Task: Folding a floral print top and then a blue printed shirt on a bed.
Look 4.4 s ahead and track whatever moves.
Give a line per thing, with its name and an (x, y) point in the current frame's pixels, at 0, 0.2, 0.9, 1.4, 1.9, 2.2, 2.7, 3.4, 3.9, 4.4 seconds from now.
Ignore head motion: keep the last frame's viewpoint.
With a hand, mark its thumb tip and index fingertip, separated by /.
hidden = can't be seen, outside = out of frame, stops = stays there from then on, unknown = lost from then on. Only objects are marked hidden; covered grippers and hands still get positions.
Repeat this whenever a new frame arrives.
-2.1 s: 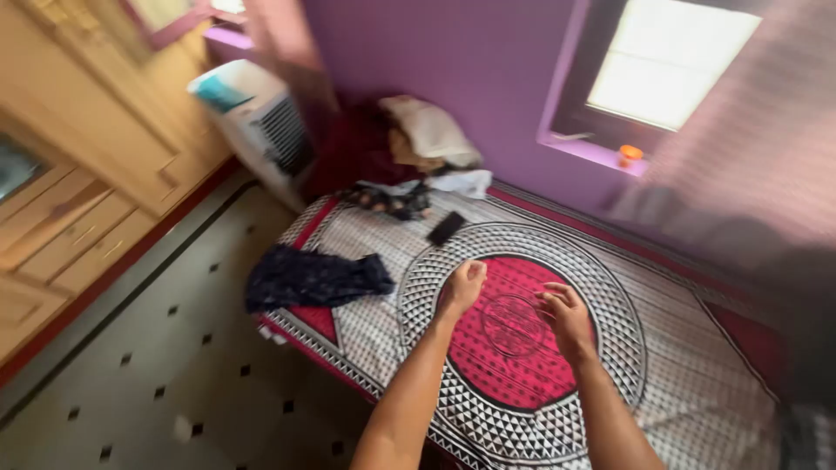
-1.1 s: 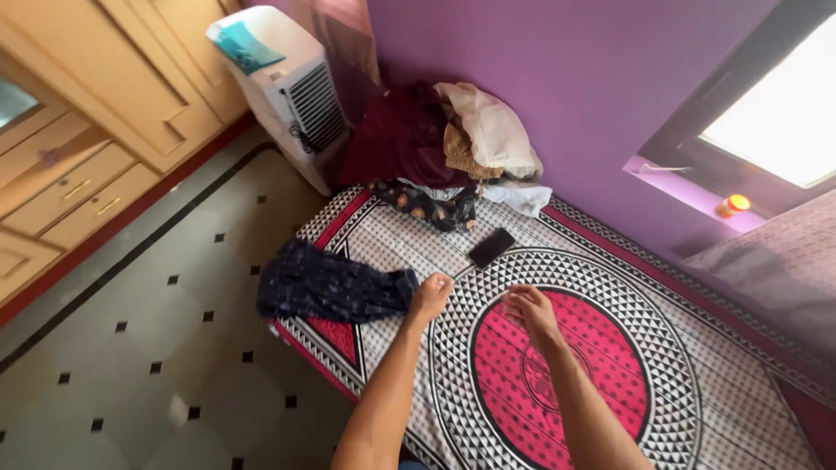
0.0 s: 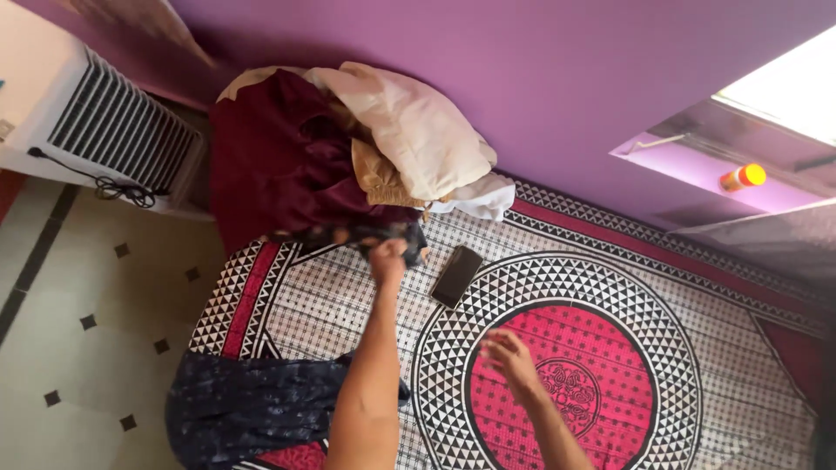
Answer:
dark floral print top: (372, 239) (385, 228) (411, 252) (405, 264) (587, 298) (574, 293) (602, 363) outside outside outside
left hand: (399, 240)/(402, 241) (444, 242)/(447, 245) (449, 285)/(434, 266) (441, 266)/(400, 270) (641, 317)/(634, 290) (593, 298)/(599, 290) (625, 376)/(655, 357) outside outside outside
right hand: (490, 343)/(487, 334) (501, 323)/(509, 301) (514, 332)/(516, 314) (512, 355)/(509, 346) (574, 315)/(577, 299) (568, 346)/(562, 340) (650, 387)/(636, 358) outside outside outside

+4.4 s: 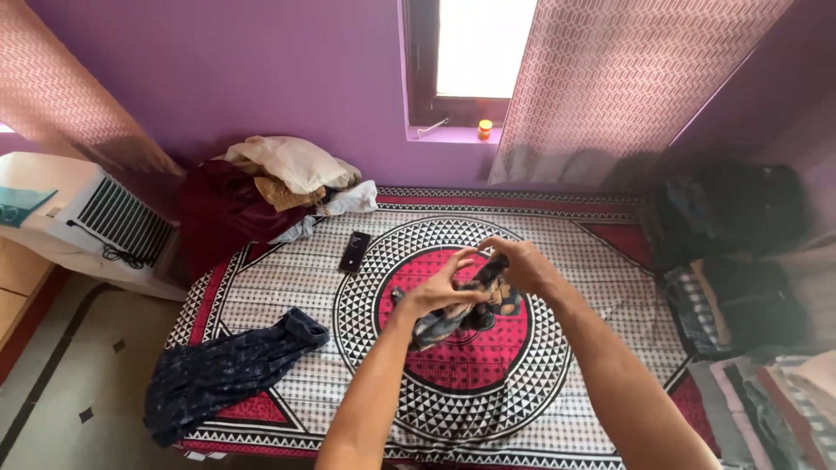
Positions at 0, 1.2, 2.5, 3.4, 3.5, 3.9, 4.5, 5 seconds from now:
dark floral print top: (470, 307) (509, 238) (521, 253) (499, 282) (493, 271) (484, 292) (466, 292) (473, 307)
left hand: (479, 300)/(476, 254) (496, 200)/(488, 200) (516, 257)/(495, 218) (398, 229)/(393, 217) (394, 233)/(391, 202) (427, 362)/(418, 346) (413, 372)/(410, 383) (380, 383)/(375, 388)
right hand: (504, 268)/(480, 247) (529, 167)/(517, 165) (544, 184)/(530, 189) (601, 206)/(635, 181) (592, 206)/(632, 173) (552, 351)/(548, 336) (558, 384)/(537, 363) (576, 373)/(573, 376)

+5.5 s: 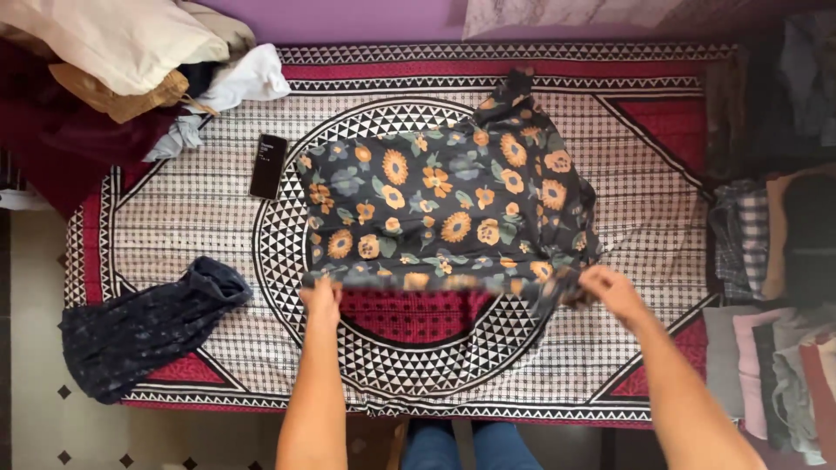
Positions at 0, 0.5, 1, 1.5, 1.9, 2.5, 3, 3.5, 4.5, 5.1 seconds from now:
dark floral print top: (447, 209) (445, 189) (441, 185) (435, 185) (435, 186) (442, 182) (431, 176) (449, 185) (442, 205) (442, 224)
left hand: (327, 275)/(319, 276) (357, 248)/(334, 237) (413, 233)/(406, 205) (395, 217)/(396, 210) (496, 191)/(488, 192) (444, 196)/(437, 180) (357, 156)/(350, 123) (346, 168)/(339, 151) (484, 247)/(494, 216) (477, 220)/(469, 226)
right hand: (581, 280)/(580, 283) (554, 231)/(564, 212) (525, 178)/(509, 159) (540, 172)/(548, 145) (542, 189)/(542, 188) (530, 217)/(518, 203) (502, 101)/(491, 84) (526, 123)/(530, 110) (522, 212)/(522, 202) (530, 213)/(532, 200)

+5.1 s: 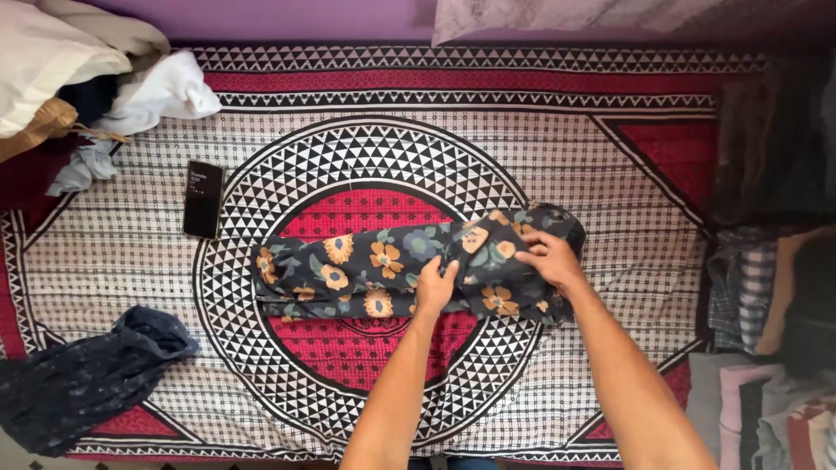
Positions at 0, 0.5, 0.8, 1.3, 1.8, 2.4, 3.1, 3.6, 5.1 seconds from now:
dark floral print top: (418, 268) (429, 273) (426, 270) (433, 269) (424, 260) (458, 262) (455, 264) (454, 267) (419, 278)
left hand: (458, 263)/(450, 267) (358, 286)/(353, 268) (290, 264)/(301, 228) (300, 259)/(304, 245) (308, 270)/(279, 261) (301, 271)/(305, 268) (335, 253)/(314, 247) (368, 275)/(349, 260) (416, 303)/(396, 290)
right hand: (518, 258)/(521, 240) (479, 285)/(474, 268) (441, 258)/(425, 223) (463, 246)/(460, 235) (391, 290)/(386, 269) (409, 253)/(417, 239) (391, 264)/(404, 251) (413, 266)/(417, 258) (438, 289)/(438, 275)

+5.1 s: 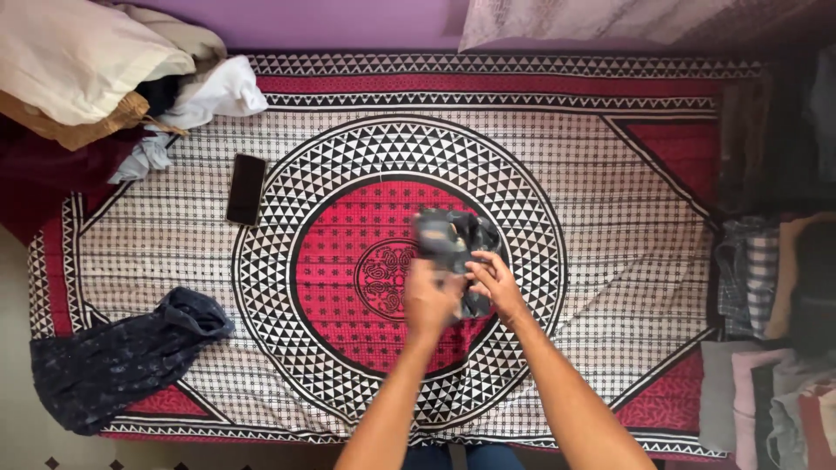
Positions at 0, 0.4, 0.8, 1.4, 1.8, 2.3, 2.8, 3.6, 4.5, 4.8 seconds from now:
dark floral print top: (457, 255) (482, 264) (523, 252) (668, 359) outside outside outside hidden hidden hidden
left hand: (456, 276)/(436, 265) (460, 279)/(427, 257) (501, 289)/(501, 272) (584, 363)/(582, 316) outside outside outside (761, 427)/(744, 373) (184, 422)/(183, 407) (162, 391)/(158, 377)
right hand: (475, 266)/(474, 254) (511, 272)/(524, 259) (559, 256)/(518, 250) (757, 441)/(716, 368) outside outside outside outside (255, 426)/(257, 400) (172, 419)/(177, 389)

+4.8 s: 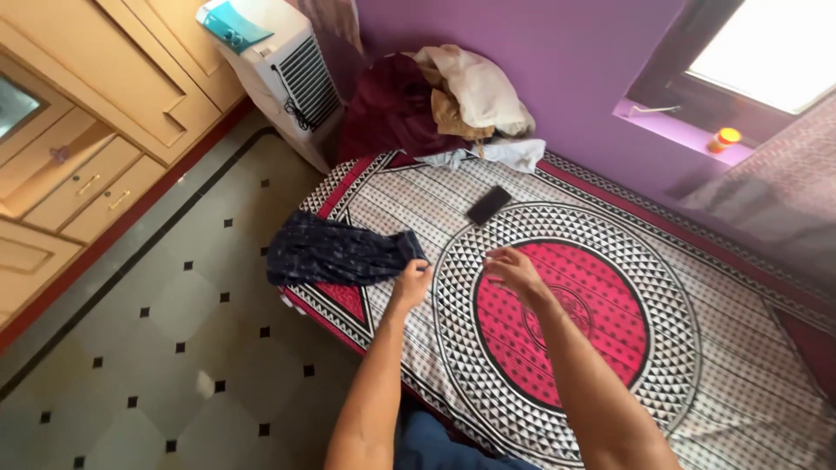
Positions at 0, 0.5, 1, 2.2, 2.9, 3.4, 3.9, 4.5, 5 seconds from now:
navy blue printed shirt: (337, 252) (337, 252) (345, 253) (384, 233) (652, 263) (755, 319) (793, 315) (689, 270) (698, 265)
left hand: (431, 268)/(424, 263) (417, 249)/(410, 241) (421, 264)/(422, 255) (471, 207)/(466, 189) (612, 169)/(614, 137) (680, 318)/(681, 243) (705, 301)/(681, 256) (640, 181)/(645, 168) (678, 159)/(662, 161)
right hand: (488, 263)/(487, 256) (434, 242)/(435, 237) (433, 247)/(436, 246) (480, 212)/(489, 212) (727, 274)/(794, 194) outside outside outside outside

